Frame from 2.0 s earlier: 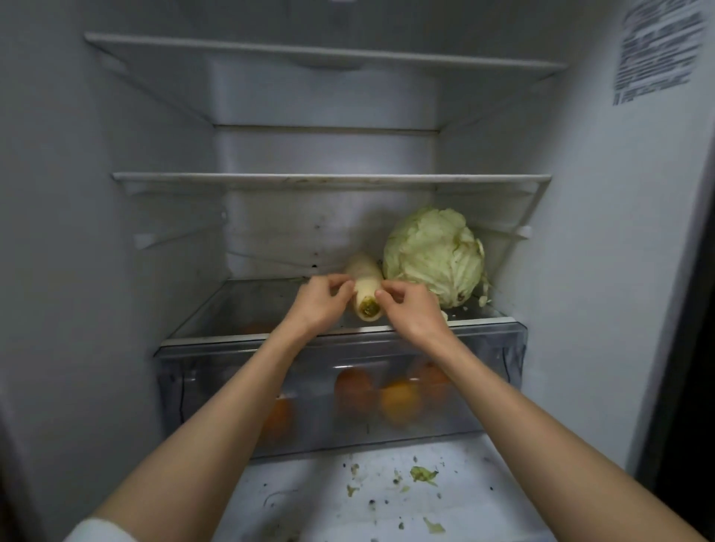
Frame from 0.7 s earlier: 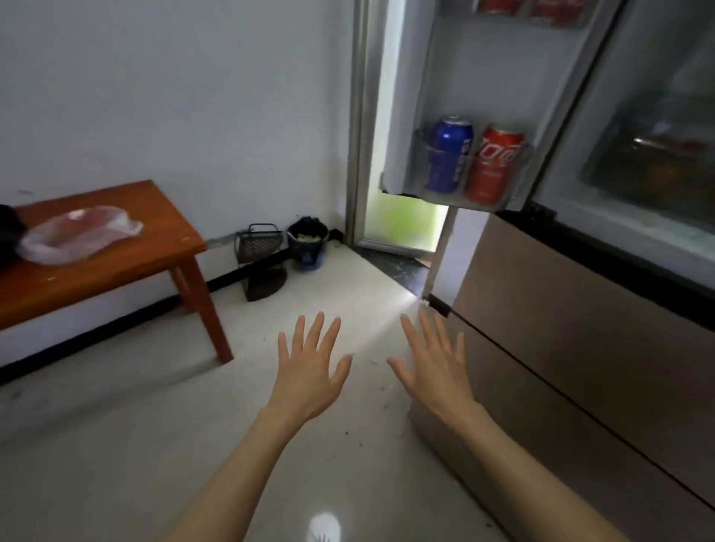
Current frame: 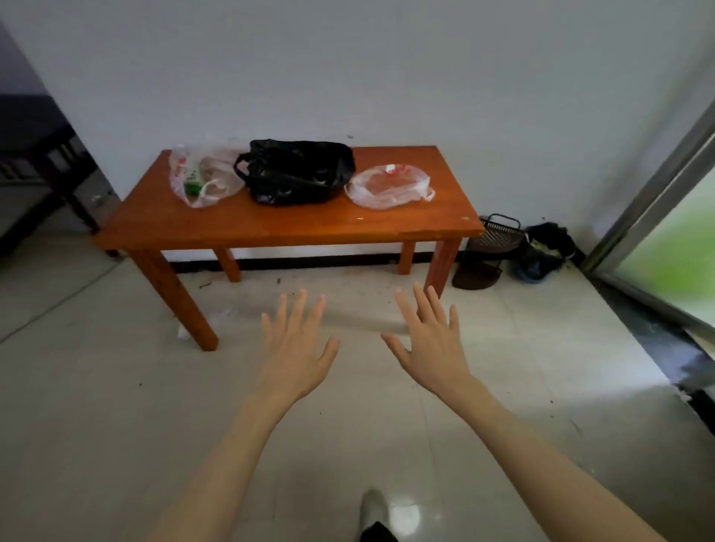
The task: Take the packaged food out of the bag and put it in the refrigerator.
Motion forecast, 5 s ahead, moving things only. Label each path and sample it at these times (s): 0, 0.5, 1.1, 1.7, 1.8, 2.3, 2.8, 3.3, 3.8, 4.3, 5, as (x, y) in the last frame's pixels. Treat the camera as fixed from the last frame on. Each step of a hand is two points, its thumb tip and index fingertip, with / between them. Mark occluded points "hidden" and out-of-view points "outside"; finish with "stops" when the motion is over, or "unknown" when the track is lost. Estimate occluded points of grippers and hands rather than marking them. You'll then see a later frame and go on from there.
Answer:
green and white food package: (193, 177) (193, 177) (193, 177) (193, 177) (193, 177) (193, 177) (189, 174) (208, 160) (206, 146) (202, 155) (226, 119)
clear plastic bag with red print: (207, 174) (207, 174) (207, 174) (207, 174) (207, 174) (219, 180) (223, 190) (238, 198) (248, 196) (249, 197) (239, 202)
left hand: (334, 331)/(320, 288) (252, 222)/(234, 196) (213, 196)/(200, 184) (184, 179)/(176, 169) (184, 177)/(176, 169) (183, 181)/(181, 172) (179, 176)/(180, 176) (183, 166)/(183, 168) (192, 146)/(192, 150) (187, 161)/(186, 162) (219, 125)/(228, 104)
right hand: (383, 328)/(398, 284) (283, 213)/(291, 180) (239, 178)/(246, 158) (199, 162)/(205, 156) (199, 165)/(205, 165) (198, 178)/(197, 183) (199, 178)/(197, 181) (212, 148)/(211, 148) (210, 136)/(205, 132) (204, 141)/(205, 142) (224, 88)/(224, 93)

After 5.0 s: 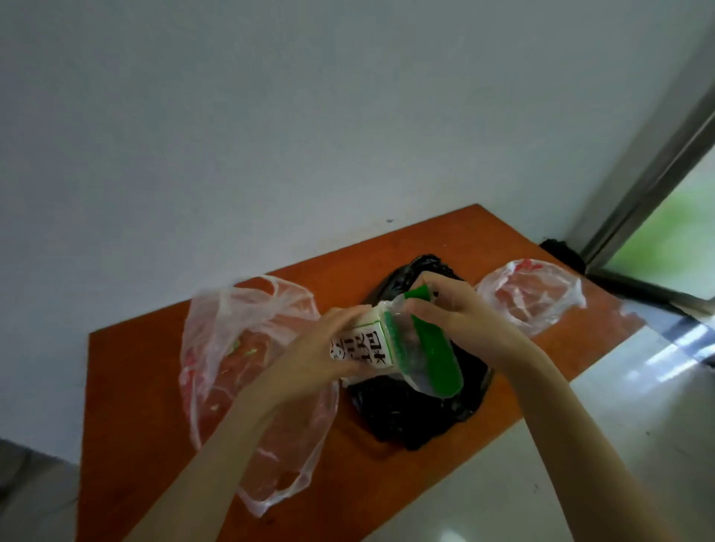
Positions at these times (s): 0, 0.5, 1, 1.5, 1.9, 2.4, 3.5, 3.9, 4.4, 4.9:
green and white food package: (385, 344) outside outside hidden hidden hidden hidden outside hidden hidden
left hand: (380, 366)/(382, 310) outside outside outside unknown
right hand: (400, 298)/(414, 314) outside outside unknown

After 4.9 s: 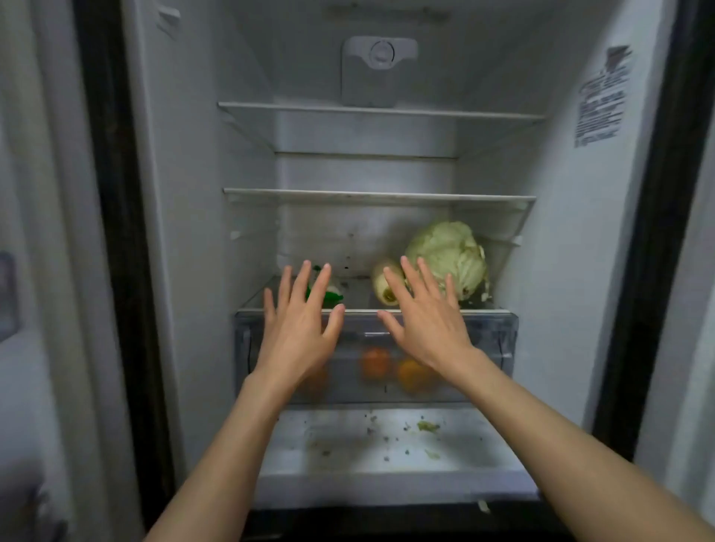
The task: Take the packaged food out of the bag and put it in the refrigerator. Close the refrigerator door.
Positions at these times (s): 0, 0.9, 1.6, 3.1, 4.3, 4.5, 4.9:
left refrigerator door: (45, 279) (45, 279) (119, 228) (248, 221) (265, 206) (256, 202) (256, 202)
left hand: (339, 303)/(325, 259) outside unknown
right hand: (378, 305)/(387, 260) outside/(68, 479) unknown

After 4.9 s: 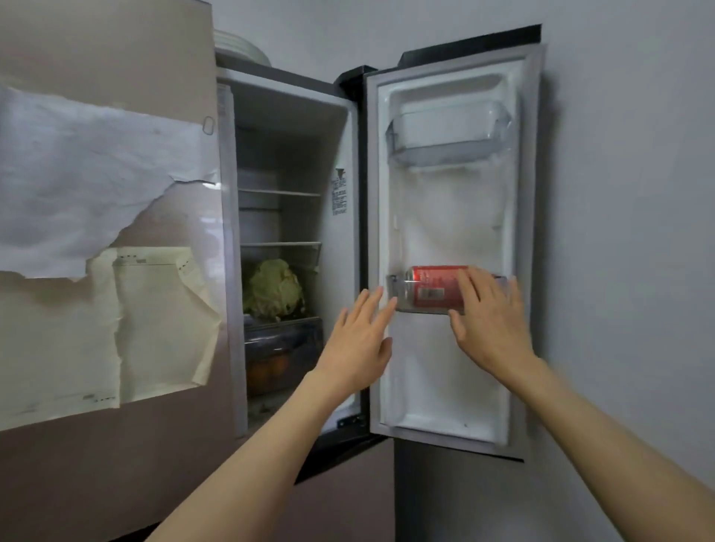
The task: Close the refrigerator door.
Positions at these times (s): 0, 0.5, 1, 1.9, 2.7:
right refrigerator door: (452, 251) (452, 250) (422, 265) (320, 274) (315, 262)
left hand: (388, 332)/(393, 286) (443, 312)/(436, 269) (359, 293)/(353, 273) (233, 320)/(227, 280) (145, 311)/(142, 271)
right hand: (456, 324)/(463, 281) (469, 306)/(468, 280) (404, 318)/(411, 278) (291, 328)/(280, 284) (240, 297)/(250, 262)

